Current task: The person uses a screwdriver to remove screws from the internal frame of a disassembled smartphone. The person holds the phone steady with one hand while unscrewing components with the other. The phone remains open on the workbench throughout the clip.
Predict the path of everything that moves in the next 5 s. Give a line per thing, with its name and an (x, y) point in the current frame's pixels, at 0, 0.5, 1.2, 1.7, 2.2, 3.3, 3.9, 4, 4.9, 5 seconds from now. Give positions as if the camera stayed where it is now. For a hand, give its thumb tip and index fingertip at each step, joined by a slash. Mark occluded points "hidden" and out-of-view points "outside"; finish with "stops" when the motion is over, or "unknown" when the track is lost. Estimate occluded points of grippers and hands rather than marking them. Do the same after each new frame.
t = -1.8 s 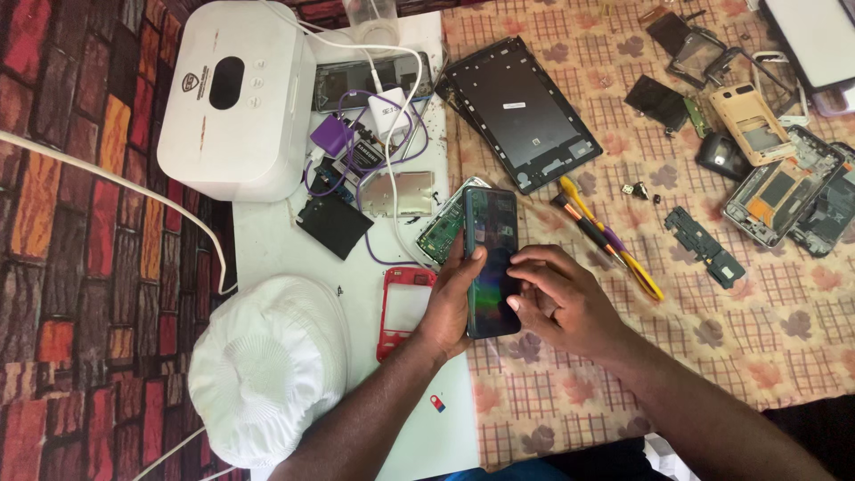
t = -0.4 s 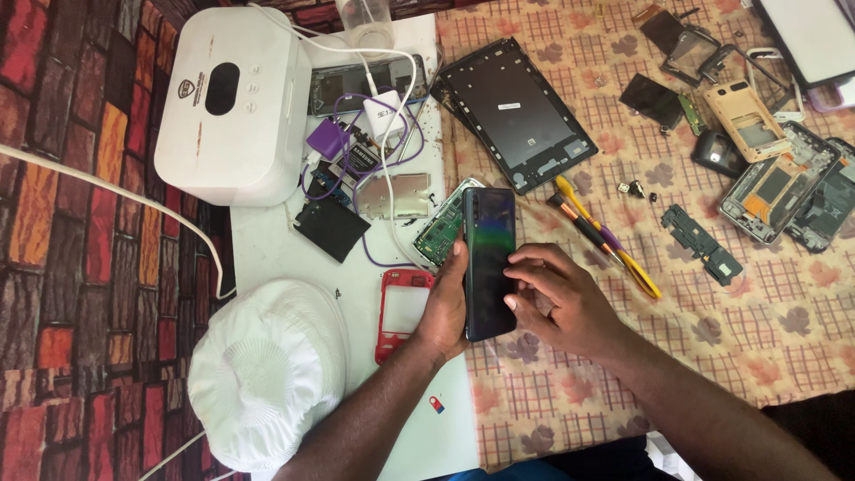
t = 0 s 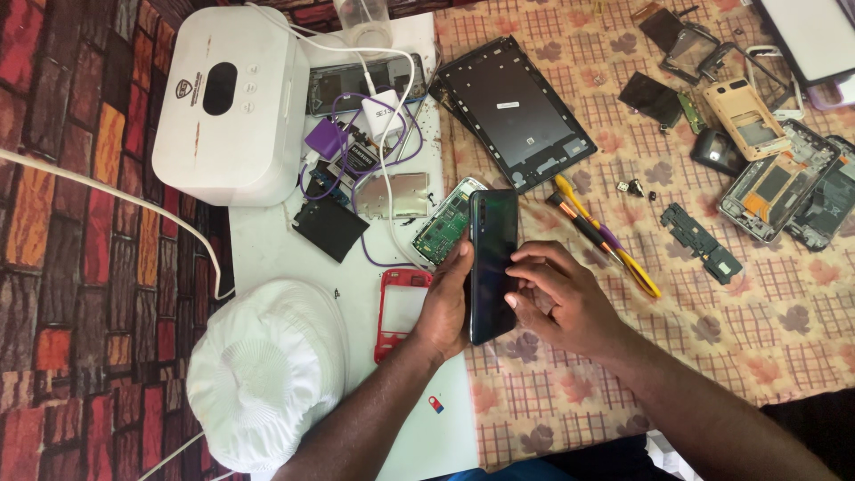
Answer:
black smartphone: (493, 266) (499, 281) (517, 285) (512, 283) (516, 283) (488, 266) (487, 265) (486, 263) (479, 266) (479, 267)
black phone back cover: hidden hidden hidden hidden hidden (494, 265) (538, 241) (541, 240) (610, 187) (606, 188)
left hand: (463, 246)/(487, 222) (498, 269)/(486, 219) (529, 304)/(496, 216) (524, 302)/(488, 217) (528, 297)/(490, 217) (500, 273)/(464, 211) (484, 262)/(476, 215) (478, 259)/(476, 218) (476, 256)/(482, 229) (476, 259)/(481, 230)
right hand: (508, 302)/(510, 276) (517, 293)/(521, 270) (523, 274)/(517, 246) (524, 266)/(510, 233) (527, 263)/(506, 216) (506, 312)/(504, 247) (555, 270)/(542, 243) (562, 268)/(546, 242) (637, 195)/(646, 170) (635, 192)/(646, 168)

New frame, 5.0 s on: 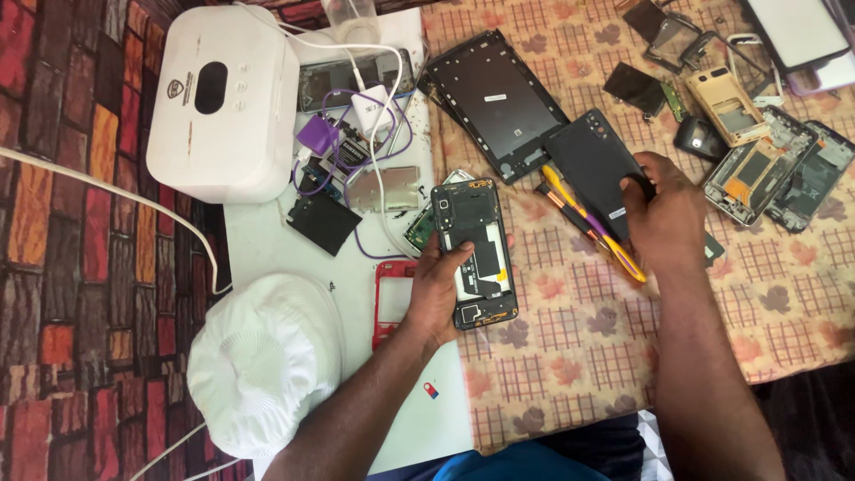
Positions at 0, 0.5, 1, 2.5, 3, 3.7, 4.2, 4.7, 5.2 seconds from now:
black smartphone: (474, 255) (475, 254) (474, 254) (498, 275) stops
orange and black screwdriver: (570, 214) (570, 214) (567, 216) (617, 220) (587, 241) (576, 247) (567, 244) stops
left hand: (471, 247)/(476, 219) (456, 230)/(480, 216) (444, 229)/(478, 217) (493, 256)/(500, 235) (495, 258)/(497, 228) (492, 250)/(495, 226) stops
right hand: (628, 179)/(639, 155) (607, 189)/(615, 158) (551, 222)/(556, 202) (625, 226)/(605, 220) (582, 247)/(581, 221) (562, 257)/(570, 231) (549, 261)/(603, 230) (552, 254)/(605, 234) (554, 249)/(609, 218)

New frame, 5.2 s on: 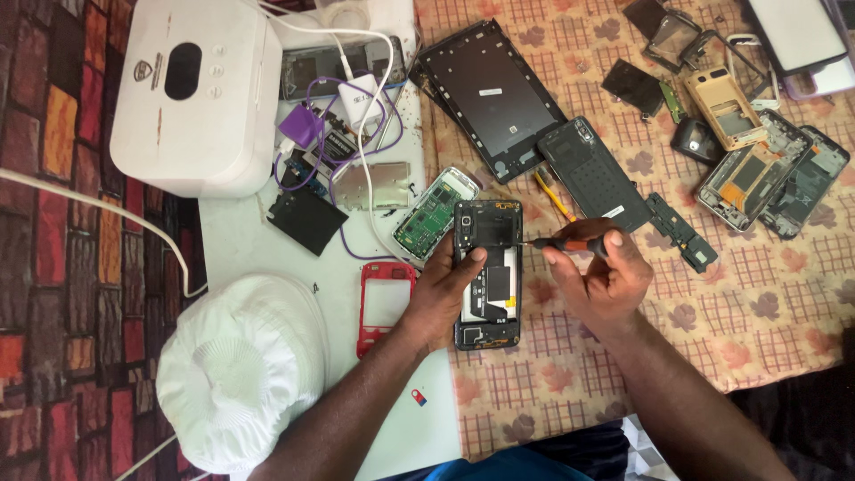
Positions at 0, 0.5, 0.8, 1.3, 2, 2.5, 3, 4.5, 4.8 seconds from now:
left hand: (486, 248)/(490, 224) (486, 248)/(486, 222) (485, 249)/(487, 221) (486, 248)/(487, 223) (489, 251)/(478, 212) (487, 251)/(475, 210) (487, 251)/(474, 211) stops
right hand: (549, 249)/(611, 221) (541, 255)/(617, 234) (547, 262)/(606, 240) (552, 253)/(604, 232) (548, 248)/(582, 213) (547, 245)/(588, 213) (548, 249)/(595, 220) (554, 242)/(602, 217) (555, 243)/(602, 216)

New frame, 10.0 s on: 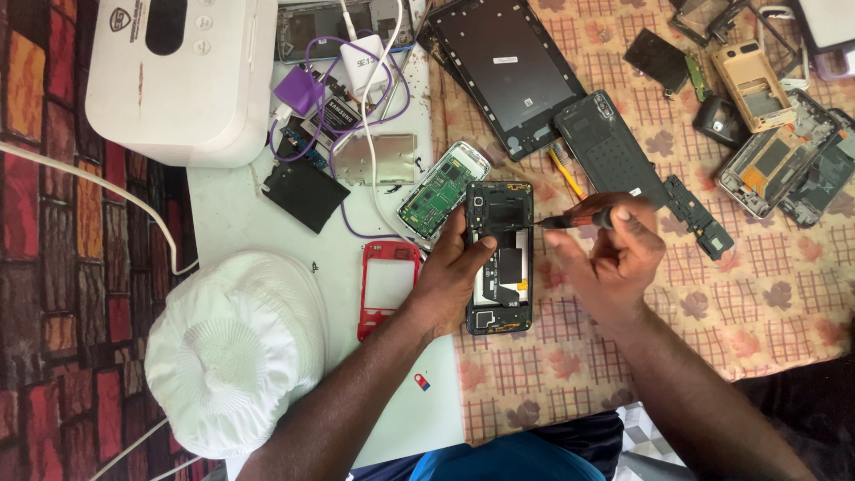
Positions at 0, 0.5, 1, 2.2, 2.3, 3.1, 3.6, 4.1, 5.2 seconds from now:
orange and black screwdriver: (570, 222) (574, 220) (576, 224) (575, 228) (578, 224) (619, 201) (610, 202) stops
left hand: (493, 239)/(484, 200) (498, 239)/(490, 198) (498, 240)/(489, 199) (496, 242)/(489, 199) (495, 240)/(487, 197) (500, 248)/(499, 210) (501, 249)/(501, 210) stops
right hand: (559, 238)/(625, 217) (563, 230)/(626, 210) (568, 232)/(624, 209) (581, 231)/(624, 218) (570, 239)/(630, 216) (611, 209)/(686, 193) (603, 211)/(671, 194) (604, 213)/(669, 194) (584, 224)/(668, 207)

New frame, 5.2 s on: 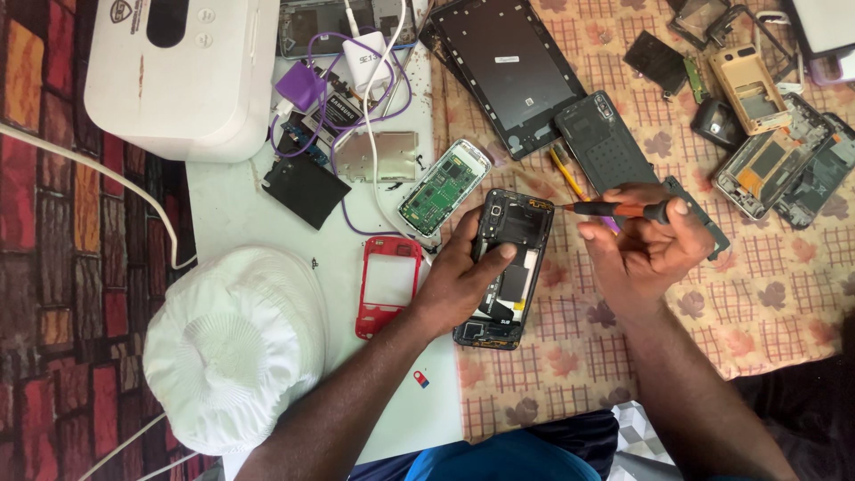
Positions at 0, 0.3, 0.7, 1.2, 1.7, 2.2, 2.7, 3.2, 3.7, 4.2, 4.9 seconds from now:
black smartphone: (505, 270) (505, 271) (506, 272) (505, 272) (505, 275) (508, 283) (508, 287) (506, 292) stops
orange and black screwdriver: (612, 210) (619, 212) (621, 216) (612, 218) (616, 213) (602, 216) (635, 189) (589, 207) (572, 201) (570, 208) (567, 208)
left hand: (508, 250)/(500, 209) (508, 242)/(504, 212) (510, 245)/(503, 214) (507, 246)/(503, 215) (510, 250)/(505, 219) (523, 263)/(504, 208) (525, 274)/(490, 214) (533, 329)/(544, 270) (534, 307)/(518, 245) stops
right hand: (586, 225)/(672, 209) (606, 218)/(685, 207) (594, 233)/(688, 220) (601, 225)/(679, 217) (605, 220)/(681, 202) (590, 223)/(642, 197) (634, 194)/(693, 161) (580, 215)/(637, 171) (567, 210)/(600, 174) (565, 221)/(597, 183) (562, 217)/(599, 183)

